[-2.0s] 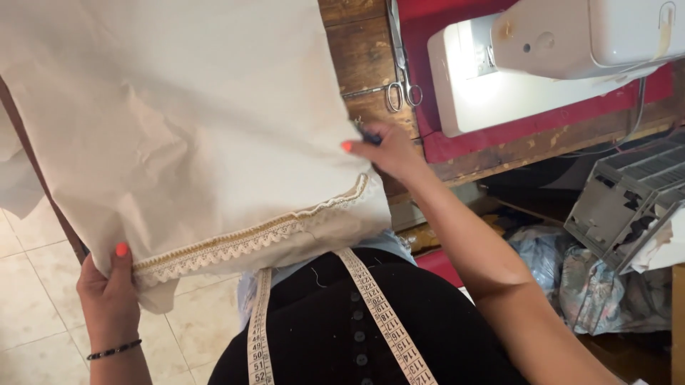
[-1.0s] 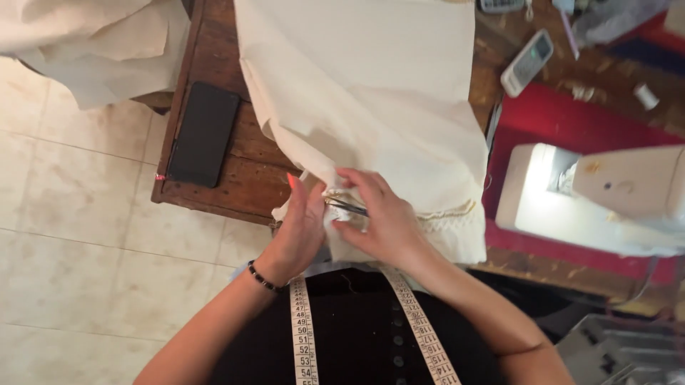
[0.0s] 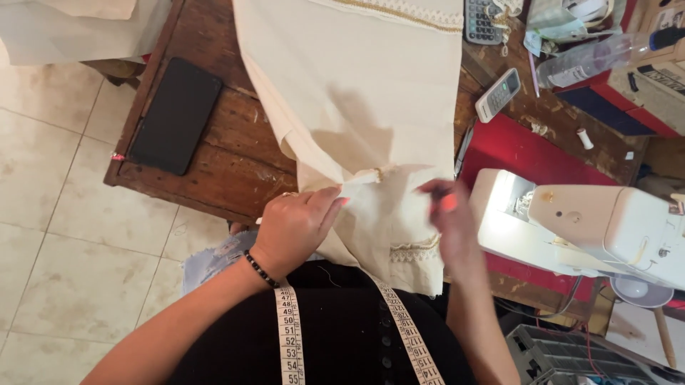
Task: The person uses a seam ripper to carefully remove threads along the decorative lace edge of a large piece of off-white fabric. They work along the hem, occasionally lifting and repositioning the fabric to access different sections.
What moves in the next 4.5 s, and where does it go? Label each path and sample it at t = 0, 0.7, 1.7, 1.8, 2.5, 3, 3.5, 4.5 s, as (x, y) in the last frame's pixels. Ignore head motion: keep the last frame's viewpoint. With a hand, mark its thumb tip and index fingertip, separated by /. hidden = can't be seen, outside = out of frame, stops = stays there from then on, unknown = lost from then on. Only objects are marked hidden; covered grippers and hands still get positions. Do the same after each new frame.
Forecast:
off-white fabric with lace trim: (359, 123) (348, 118) (349, 120) (350, 120) (349, 120) (355, 125) (363, 153) (345, 114)
small dark blue thread snips (seam ripper): (440, 196) (349, 203) (345, 201) (346, 201) (357, 192) (365, 166) (451, 120) (305, 139)
left hand: (341, 202)/(336, 192) (321, 202)/(328, 199) (311, 201)/(325, 190) (311, 200)/(325, 186) (319, 201)/(318, 197) (307, 203)/(300, 209) (246, 223)/(236, 230) (281, 141)/(268, 147)
right hand: (447, 198)/(423, 189) (358, 191)/(342, 217) (350, 192)/(344, 223) (351, 193)/(346, 224) (345, 186)/(345, 179) (355, 158)/(359, 158) (444, 117)/(458, 115) (299, 138)/(293, 129)

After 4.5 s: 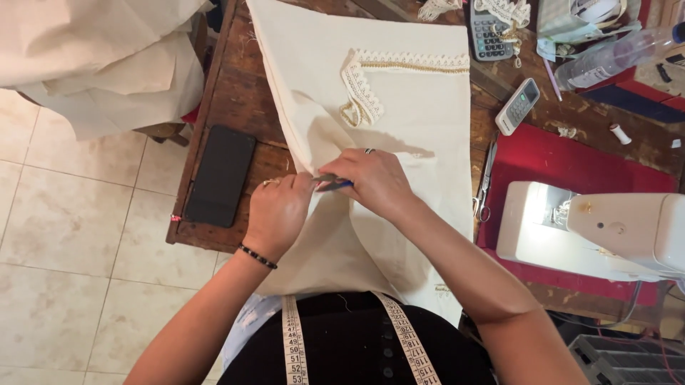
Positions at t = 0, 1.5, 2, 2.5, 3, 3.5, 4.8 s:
off-white fabric with lace trim: (369, 155) (373, 170) (377, 154) (391, 149) (390, 165) (391, 172) (401, 170)
small dark blue thread snips (seam ripper): (335, 183) (530, 62) (598, 28) (664, 49) (631, 73) (611, 74) (392, 196)
left hand: (313, 186)/(302, 193) (233, 209)/(226, 211) (202, 253)/(202, 248) (345, 166)/(325, 106) (268, 129)/(282, 125) (306, 107)/(321, 111) (380, 151)/(381, 153)
right hand: (329, 182)/(324, 175) (526, 67)/(522, 50) (573, 26)/(591, 22) (644, 18)/(644, 22) (610, 69)/(616, 68) (592, 66)/(609, 40) (406, 197)/(372, 200)

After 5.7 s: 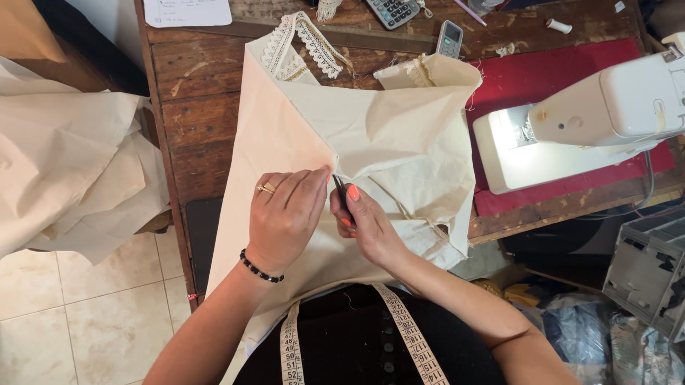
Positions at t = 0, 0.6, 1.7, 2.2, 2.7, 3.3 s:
off-white fabric with lace trim: (342, 171) (342, 168) (341, 172) (337, 189) (322, 195) (325, 199)
small dark blue thread snips (seam ripper): (342, 196) (341, 194) (377, 195) (343, 182) (370, 185) (356, 171)
left hand: (323, 172)/(324, 173) (323, 176)/(325, 177) (312, 181)/(313, 185) (313, 178)/(305, 179) (284, 194)/(287, 195) (265, 186)/(267, 183)
right hand: (352, 189)/(329, 210) (351, 189)/(332, 208) (359, 228)/(356, 183) (327, 169)/(320, 169) (348, 166)/(350, 174) (342, 150)/(335, 146)

